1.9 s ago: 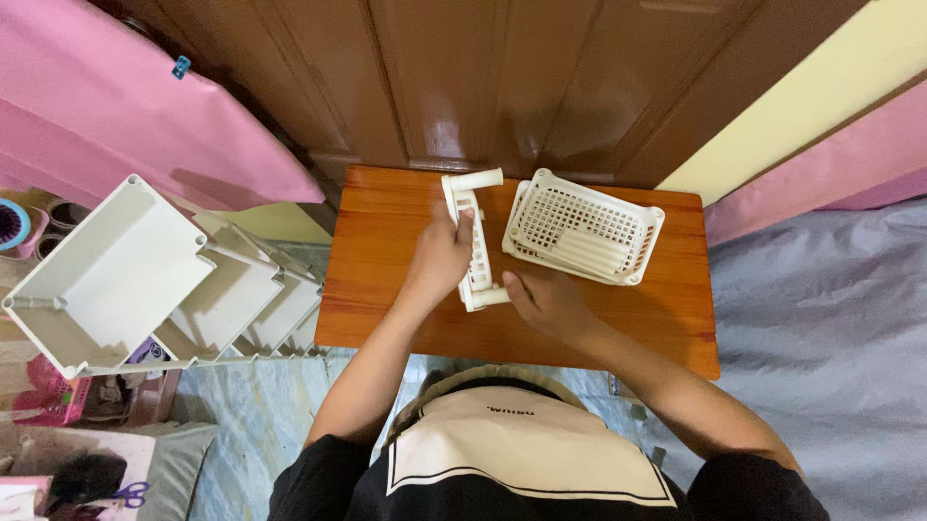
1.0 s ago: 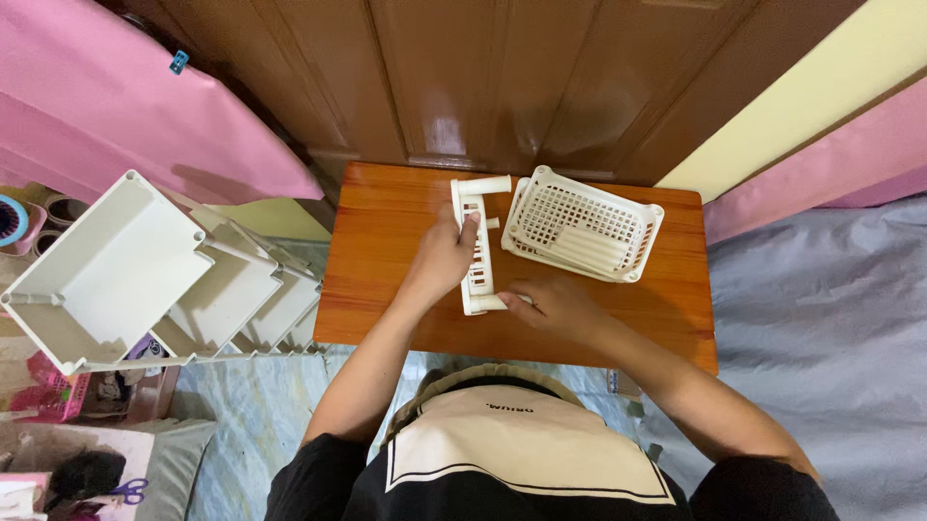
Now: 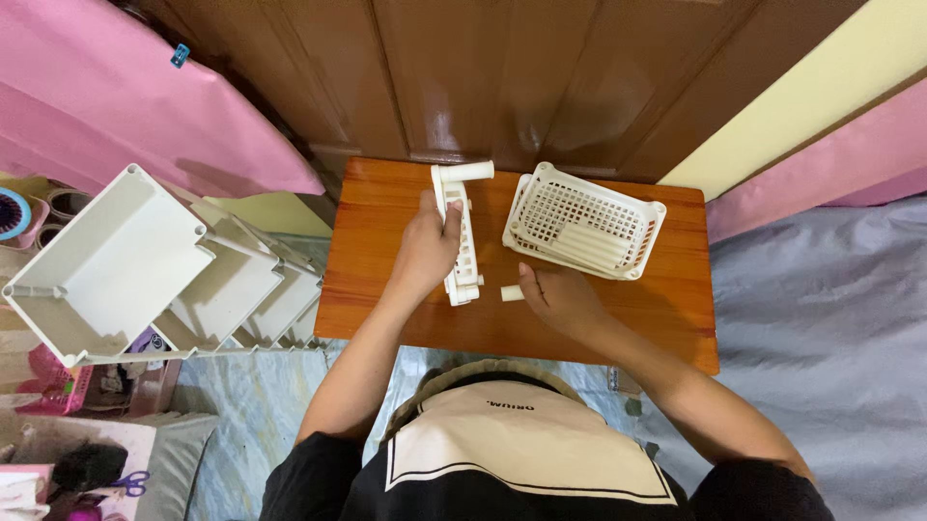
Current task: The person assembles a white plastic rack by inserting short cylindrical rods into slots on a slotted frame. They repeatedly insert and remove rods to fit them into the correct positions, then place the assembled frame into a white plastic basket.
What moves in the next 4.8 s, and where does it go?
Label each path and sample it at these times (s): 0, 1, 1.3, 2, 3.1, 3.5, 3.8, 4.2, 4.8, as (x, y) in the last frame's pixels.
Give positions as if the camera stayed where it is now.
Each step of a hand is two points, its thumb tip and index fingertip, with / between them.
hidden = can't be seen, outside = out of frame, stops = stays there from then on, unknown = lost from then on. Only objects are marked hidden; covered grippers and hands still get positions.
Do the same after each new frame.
white slotted plastic tray frame: (458, 239) (460, 244) (461, 244) (454, 249) (459, 258) (469, 267) (480, 281) (470, 268) (472, 265)
short white plastic rod: (517, 292) (524, 295) (527, 290) (547, 232) hidden hidden hidden hidden hidden
short white plastic rod: (468, 172) (469, 179) (470, 180) (463, 184) (474, 194) (489, 202) (493, 216) (493, 224) (499, 238)
short white plastic rod: (466, 204) (470, 209) (471, 209) (466, 210) (474, 217) (485, 221) (482, 207) (478, 191) (477, 183)
short white plastic rod: (478, 279) (478, 284) (479, 283) (476, 286) (481, 293) (488, 299) (499, 299) (500, 292) (502, 281)
left hand: (458, 203)/(445, 208) (459, 210)/(448, 214) (459, 210)/(447, 216) (452, 216)/(441, 223) (461, 226)/(449, 229) (474, 233)/(463, 236) (484, 247)/(477, 243) (458, 220)/(464, 243) (471, 237)/(465, 250)
right hand: (520, 271)/(538, 298) (528, 275)/(542, 300) (530, 268)/(539, 283) (547, 238)/(552, 227) (542, 205)/(538, 204) (523, 190)/(508, 198) (512, 212)/(499, 214) (508, 226)/(494, 221) (493, 213)/(508, 255)

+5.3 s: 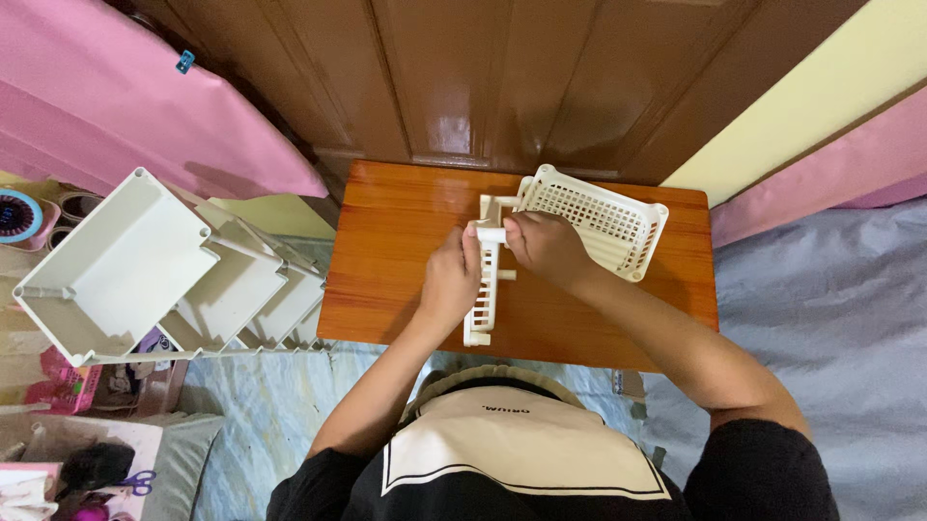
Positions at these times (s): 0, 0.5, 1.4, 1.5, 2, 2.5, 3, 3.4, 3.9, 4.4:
white slotted plastic tray frame: (484, 275) (480, 254) (478, 248) (474, 247) (483, 231) (490, 268) (475, 239) (486, 260) (486, 245) (487, 249)
short white plastic rod: (497, 234) (512, 242) (500, 244) (513, 243) (516, 258) (500, 255) (518, 262) (508, 258) (518, 262) (511, 259)
short white plastic rod: (505, 201) (490, 178) (486, 166) (477, 167) (490, 148) (511, 185) (484, 164) (500, 185) (500, 174) (509, 179)
left hand: (473, 230)/(470, 251) (481, 240)/(473, 249) (478, 235)/(475, 244) (480, 239)/(475, 249) (492, 254)/(484, 257) (480, 245)/(482, 259) (491, 256)/(482, 262) (487, 248)/(481, 260) stops
right hand: (505, 222)/(514, 234) (503, 204)/(519, 261) (503, 219)/(515, 240) (511, 203)/(512, 257) (504, 223)/(521, 273) (506, 235)/(525, 258) (515, 229)/(513, 269) (516, 231)/(530, 270) stops

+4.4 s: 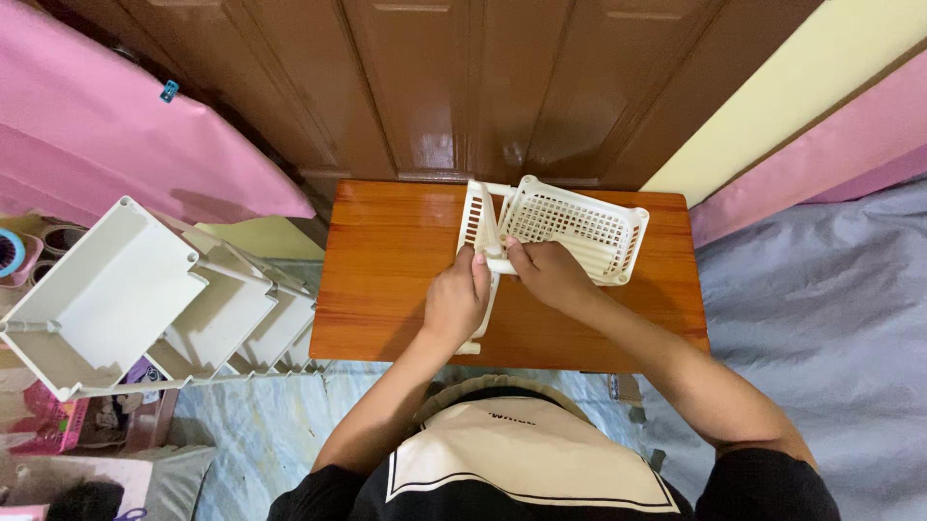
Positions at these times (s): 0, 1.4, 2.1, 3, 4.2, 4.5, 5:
white slotted plastic tray frame: (479, 258) (465, 272) (457, 269) (450, 259) (472, 239) (464, 249) (463, 262)
short white plastic rod: (498, 188) (483, 195) (460, 192) (456, 183) (497, 154) (479, 184) (483, 242)
short white plastic rod: hidden hidden hidden hidden hidden (472, 152) (456, 174)
left hand: (482, 257)/(477, 266) (455, 254)/(455, 270) (454, 257)/(451, 271) (445, 258)/(445, 270) (452, 296)/(455, 286) (456, 244)/(430, 208) (470, 264)/(466, 241)
right hand: (510, 244)/(519, 276) (529, 236)/(536, 258) (537, 233)/(539, 247) (544, 236)/(548, 224) (514, 151)/(510, 155) (497, 184)/(491, 176) (502, 240)/(494, 235)

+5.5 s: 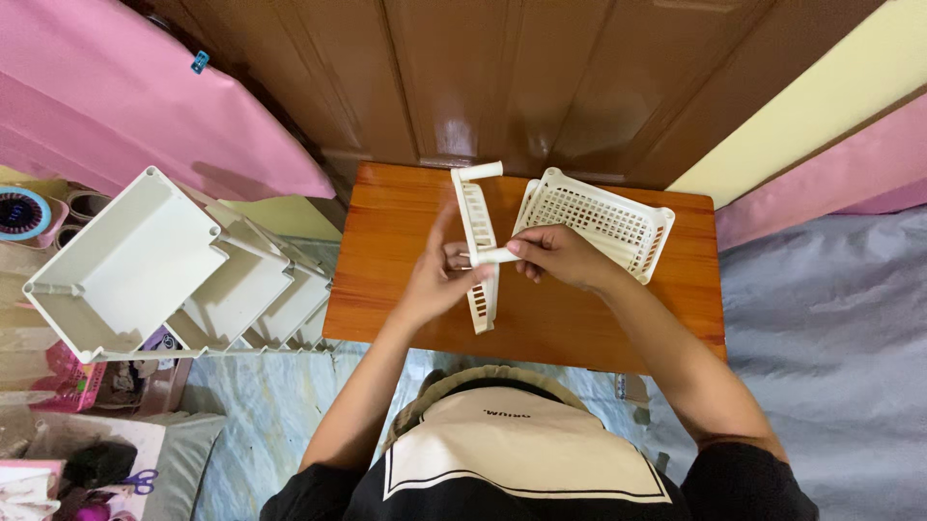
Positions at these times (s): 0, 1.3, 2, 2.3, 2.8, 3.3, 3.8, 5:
white slotted plastic tray frame: (478, 249) (482, 251) (482, 238) (485, 238) (480, 225) (479, 224) (489, 235) (485, 231)
short white plastic rod: (500, 255) (487, 294) (495, 293) (492, 295) (497, 287) (510, 290) (497, 295) (510, 300)
short white plastic rod: (482, 171) (491, 189) (497, 182) (498, 181) (497, 172) (505, 172) (502, 178) (512, 181)
left hand: (485, 263)/(452, 205) (472, 229)/(465, 204) (477, 233)/(462, 199) (477, 233)/(465, 199) (475, 229)/(458, 194) (485, 231)/(465, 191) (480, 231)/(466, 197) (487, 240)/(470, 202)
right hand: (513, 246)/(508, 259) (489, 284)/(505, 284) (493, 269)/(513, 300) (493, 284)/(509, 289) (499, 260)/(512, 288) (513, 249)/(512, 295) (506, 282)/(516, 289) (513, 277)/(505, 306)

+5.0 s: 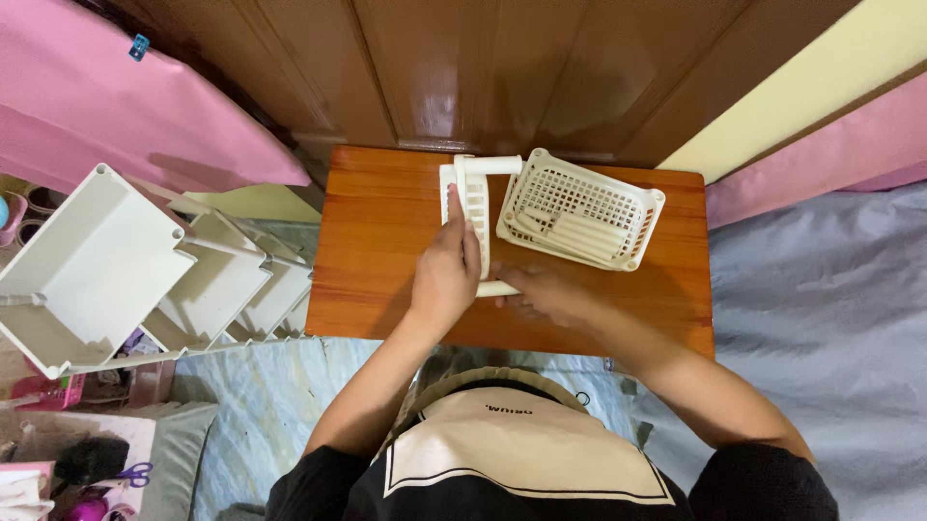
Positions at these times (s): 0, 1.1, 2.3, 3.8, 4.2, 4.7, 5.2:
white slotted plastic tray frame: (468, 220) (471, 222) (443, 224) (448, 237) (451, 238) (461, 250) (461, 276)
short white plastic rod: (494, 165) (486, 159) (453, 155) (461, 171) (463, 170) (480, 187) (475, 216)
left hand: (470, 229)/(451, 189) (461, 222)/(445, 183) (432, 214)/(419, 180) (443, 231)/(422, 192) (444, 232)/(424, 192) (459, 246)/(442, 204) (450, 215)/(445, 188)
right hand: (500, 264)/(494, 294) (496, 283)/(503, 280) (521, 293)/(526, 288) (605, 209)/(599, 203) (594, 198)/(597, 187) (516, 172)/(499, 179) (486, 213)/(474, 211)

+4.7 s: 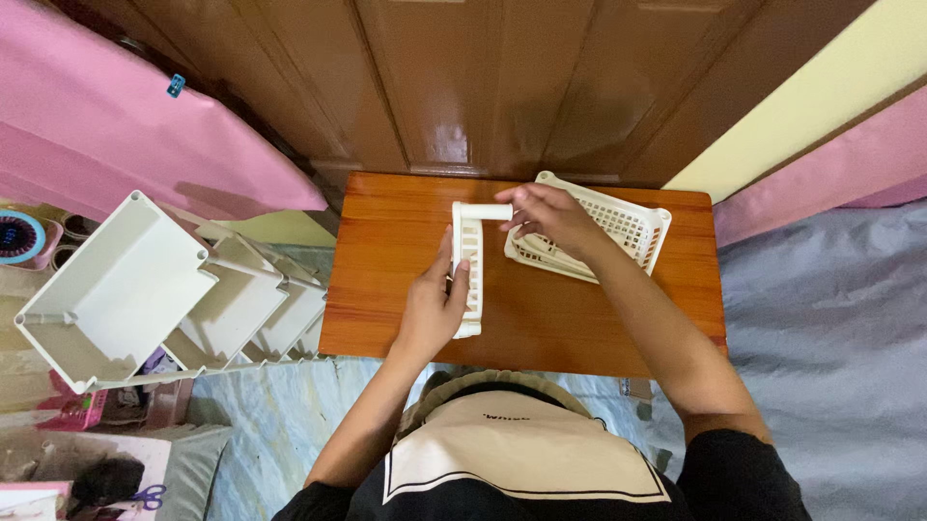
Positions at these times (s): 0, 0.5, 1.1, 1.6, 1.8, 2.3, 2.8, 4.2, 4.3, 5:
white slotted plastic tray frame: (468, 271) (467, 295) (472, 300) (467, 301) (461, 285) (476, 299) (474, 301) (481, 286) (481, 286) (472, 286)
short white plastic rod: (487, 211) (482, 238) (492, 252) (486, 257) (496, 255) (486, 254) (493, 261) (506, 269) stops
left hand: (466, 266)/(450, 227) (457, 237)/(453, 212) (466, 248)/(470, 240) (463, 251)/(465, 242) (469, 253)/(468, 238) (466, 248)/(472, 240) (471, 256)/(473, 245) (478, 265)/(480, 248) stops
right hand: (521, 197)/(505, 204) (492, 236)/(481, 233) (491, 230)/(509, 267) (490, 233)/(501, 272) (484, 233)/(504, 273) (490, 245)/(506, 250) (486, 238)/(505, 277) (522, 214)/(510, 286) (499, 242)/(518, 295) (509, 227)/(506, 281)

